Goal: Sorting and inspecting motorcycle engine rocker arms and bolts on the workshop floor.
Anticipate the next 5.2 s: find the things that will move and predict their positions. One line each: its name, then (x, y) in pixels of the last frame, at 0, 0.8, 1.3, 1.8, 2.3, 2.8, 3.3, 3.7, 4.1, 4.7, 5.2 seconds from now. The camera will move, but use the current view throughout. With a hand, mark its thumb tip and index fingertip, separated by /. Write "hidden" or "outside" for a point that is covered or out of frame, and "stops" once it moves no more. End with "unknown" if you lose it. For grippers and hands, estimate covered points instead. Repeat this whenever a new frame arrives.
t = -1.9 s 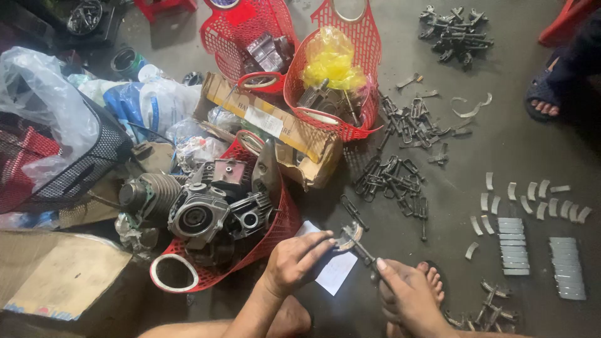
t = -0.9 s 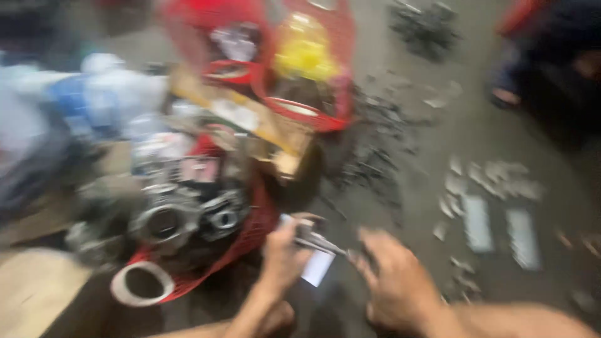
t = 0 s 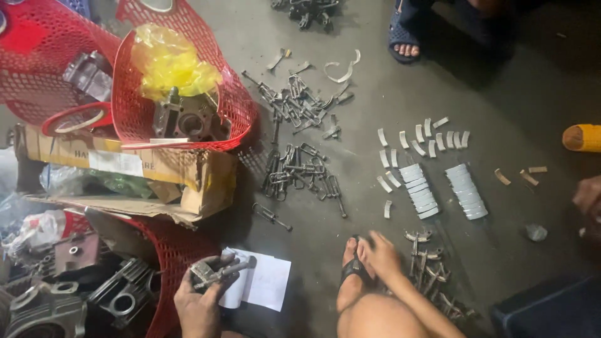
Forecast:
bolt clamp with curved shoe assembly: (218, 272) (249, 263) (258, 268) (262, 283) (265, 281) (254, 276) (258, 268) (258, 270) (258, 268) (249, 255) (249, 255)
small metal socket wrench: hidden (393, 155) (285, 263) (298, 244) (304, 243) (281, 276) (305, 251) (307, 251) (306, 249) (298, 245) (303, 271)
left hand: (223, 279)/(216, 260) (235, 271)/(221, 248) (254, 281)/(256, 259) (257, 300)/(268, 281) (261, 295)/(267, 274) (249, 283)/(242, 260) (245, 279)/(234, 253) (243, 280)/(228, 257) (244, 278)/(226, 255) (234, 291)/(220, 234) (222, 291)/(209, 229)
right hand: (364, 243)/(372, 233) (374, 167)/(377, 169) (269, 275)/(273, 247) (276, 287)/(266, 274) (274, 294)/(278, 279) (269, 267)/(283, 269) (291, 238)/(297, 251) (293, 238)/(294, 255) (291, 237)/(296, 256) (279, 237)/(294, 256) (277, 241)/(283, 264)

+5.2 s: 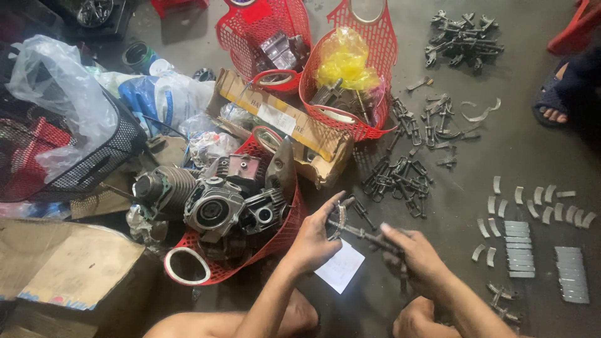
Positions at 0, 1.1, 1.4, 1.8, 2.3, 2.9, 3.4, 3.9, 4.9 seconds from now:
bolt clamp with curved shoe assembly: (353, 230) (356, 214) (356, 216) (465, 241) outside hidden hidden hidden hidden
small metal socket wrench: (401, 263) (399, 247) (404, 248) (515, 272) hidden hidden hidden hidden hidden
dark metal loop clamp with bolt: (362, 212) (362, 212) (362, 212) (362, 212) (362, 212) (362, 212) (376, 215) (448, 255) (458, 263)
left hand: (337, 242)/(343, 192) (331, 220)/(337, 182) (339, 211)/(340, 191) (360, 234)/(354, 227) (357, 233)/(360, 221) (365, 226)/(360, 228) (366, 222)/(378, 216) (381, 164)/(381, 158) (396, 204)/(400, 198)
right hand: (386, 228)/(383, 249) (377, 248)/(375, 237) (381, 248)/(378, 235) (491, 271)/(502, 262) outside (503, 331)/outside (434, 247)/(435, 231) (442, 258)/(456, 249) (567, 297)/(580, 289)

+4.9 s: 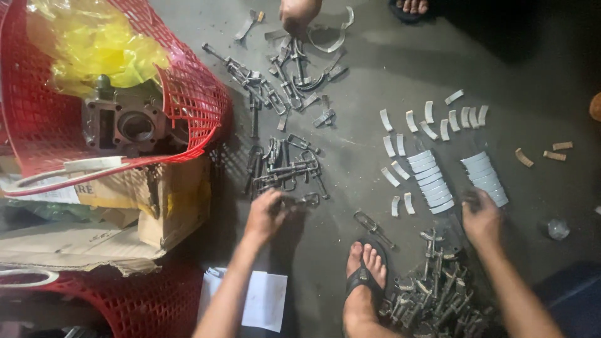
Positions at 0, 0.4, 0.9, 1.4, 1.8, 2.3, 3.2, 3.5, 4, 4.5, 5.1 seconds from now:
dark metal loop clamp with bolt: (299, 201) (294, 227) (280, 217) (272, 213) (280, 215) (280, 214) (279, 216) stops
curved silver metal shoe: hidden (447, 209) (381, 218) (297, 215) (298, 214) (294, 214) stops
curved gray lining strip: (409, 203) (409, 203) (409, 203) (409, 203) (409, 203) (409, 203) (295, 224) (292, 222) (289, 222) (276, 224) (272, 223)
curved dark metal backing strip: (324, 118) (324, 118) (324, 118) (324, 118) (324, 118) (324, 118) (324, 118) (324, 118) (324, 118) (324, 118) (305, 138)
left hand: (287, 207)/(287, 196) (279, 222)/(283, 220) (272, 217)/(274, 214) (272, 214)/(272, 210) (279, 218)/(280, 210) stops
right hand: (465, 202)/(472, 190) (458, 211)/(466, 195) (392, 230)/(401, 221) (307, 222)/(312, 214) (307, 222)/(309, 208) (398, 220)/(406, 221) (314, 226)/(309, 232) (309, 220)/(305, 226) (303, 212)/(299, 220) (305, 192)/(313, 186) (324, 150)/(322, 131)

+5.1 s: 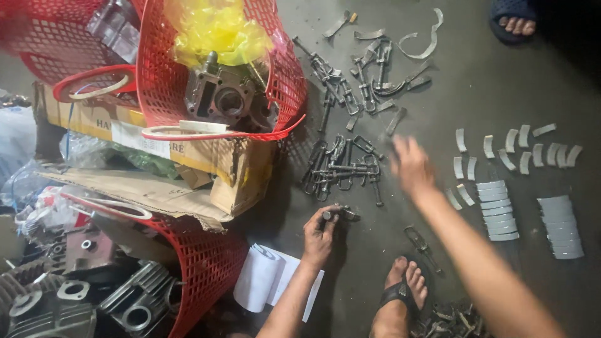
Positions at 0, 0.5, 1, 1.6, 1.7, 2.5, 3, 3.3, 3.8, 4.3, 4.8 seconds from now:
dark metal loop clamp with bolt: (336, 214) (334, 211) (338, 205) (335, 203) (336, 201) (337, 201) (345, 211) (351, 216) (343, 249) (356, 271) (358, 260)
curved silver metal shoe: (348, 213) (346, 212) hidden hidden hidden hidden (339, 206) (339, 209) (337, 246) (343, 259) (352, 255)
curved dark metal backing strip: (388, 141) (352, 216) (348, 211) (349, 212) (348, 210) (345, 207) (343, 207) (342, 207) hidden hidden hidden
left hand: (335, 216)/(337, 209) (337, 212)/(338, 206) (338, 209)/(339, 199) (340, 205)/(337, 198) (338, 206)/(338, 197) (330, 207)/(334, 189) (345, 214)/(318, 192) (349, 217)/(330, 199) (339, 258)/(334, 234) (345, 275)/(342, 246) (354, 270)/(352, 244)
right hand: (392, 157)/(395, 138) (358, 224)/(359, 212) (352, 220)/(352, 206) (351, 219)/(357, 208) (351, 220)/(356, 207) (347, 219)/(352, 199) (349, 220)/(348, 205) (361, 228)/(365, 218) (347, 254)/(351, 239) (353, 253)/(353, 249) (361, 259)/(360, 252)

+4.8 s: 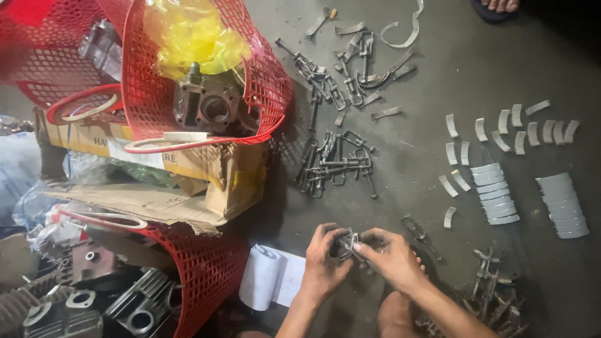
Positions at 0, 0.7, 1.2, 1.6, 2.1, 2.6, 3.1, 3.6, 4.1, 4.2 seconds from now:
curved silver metal shoe: (347, 243) (350, 242) (350, 241) (346, 237) stops
left hand: (349, 257)/(344, 232) (352, 254)/(349, 228) (351, 255)/(350, 229) (345, 250)/(342, 222) (339, 248)/(334, 220) stops
right hand: (357, 247)/(357, 240) (360, 243)/(360, 238) (361, 244)/(362, 239) (359, 266)/(365, 231) (368, 268)/(373, 246) (374, 258)/(376, 256) (371, 266)/(374, 245) (372, 256)/(374, 252) (373, 254)/(371, 255) (371, 262)/(372, 253)

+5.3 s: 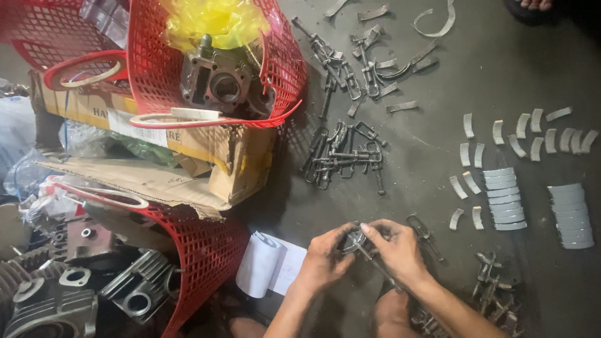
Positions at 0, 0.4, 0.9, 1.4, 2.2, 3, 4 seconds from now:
dark metal loop clamp with bolt: (366, 252) (367, 253) (366, 254) (363, 243) (363, 241) (359, 240) (354, 239)
curved silver metal shoe: (355, 241) (355, 242) (354, 242) (358, 238) (359, 238) (355, 237) (338, 228)
left hand: (351, 255)/(353, 225) (350, 256)/(353, 226) (350, 256)/(353, 225) (353, 254)/(353, 225) (353, 253)/(354, 225) (348, 250)/(349, 222) (335, 241)/(336, 215)
right hand: (366, 228)/(364, 232) (365, 229)/(365, 233) (365, 228)/(364, 234) (365, 227)/(362, 232) (367, 226)/(363, 229) (363, 223)/(360, 229) (379, 251)/(380, 249)

